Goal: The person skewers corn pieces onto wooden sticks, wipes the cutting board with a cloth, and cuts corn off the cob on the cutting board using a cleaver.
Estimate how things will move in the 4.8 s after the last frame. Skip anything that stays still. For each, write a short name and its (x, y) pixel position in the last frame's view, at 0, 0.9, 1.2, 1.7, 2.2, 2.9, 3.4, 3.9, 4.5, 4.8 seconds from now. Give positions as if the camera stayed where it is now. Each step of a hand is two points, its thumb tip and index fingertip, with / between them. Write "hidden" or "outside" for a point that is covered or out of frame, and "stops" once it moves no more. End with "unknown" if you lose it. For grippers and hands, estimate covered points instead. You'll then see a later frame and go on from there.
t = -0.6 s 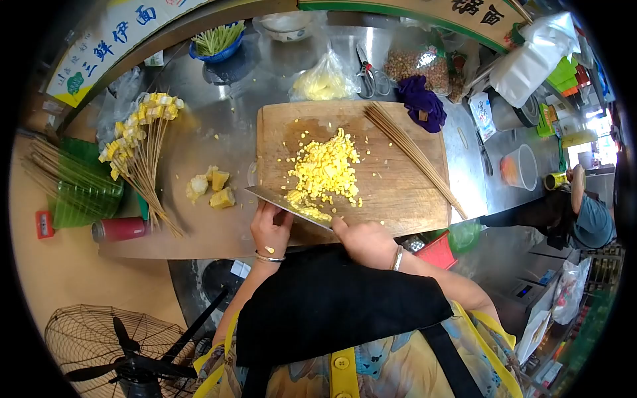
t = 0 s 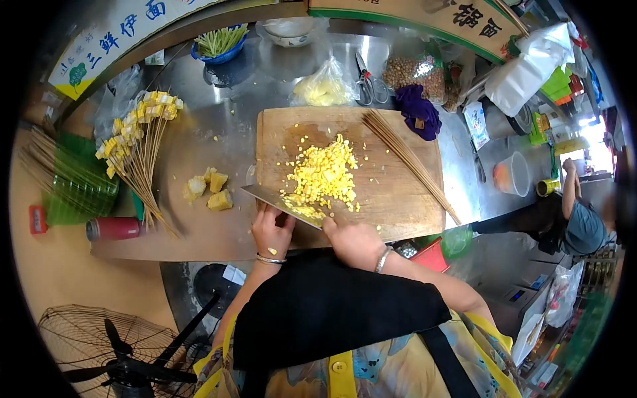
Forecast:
steel cleaver: (287, 207) (338, 162) (358, 167) (348, 171) (385, 174) (388, 181) (396, 168) (346, 138) (392, 195) (369, 163)
corn cob chunk: hidden (240, 183) (262, 189) (263, 189) (256, 187) (241, 204) stops
left hand: (291, 211)/(281, 201) (242, 188)/(234, 183) (308, 194)/(304, 185) (306, 190)/(303, 188) (266, 198)/(266, 188) (307, 199)/(304, 198) (243, 222)/(239, 212) (224, 145)/(214, 131) (267, 139)/(266, 135) (361, 233)/(377, 197)
right hand: (334, 236)/(332, 227) (362, 211)/(366, 202) (375, 213)/(378, 205) (372, 214)/(372, 200) (401, 213)/(407, 211) (401, 221)/(406, 221) (415, 193)/(412, 185) (380, 173)/(380, 167) (399, 238)/(403, 235) (370, 213)/(370, 207)

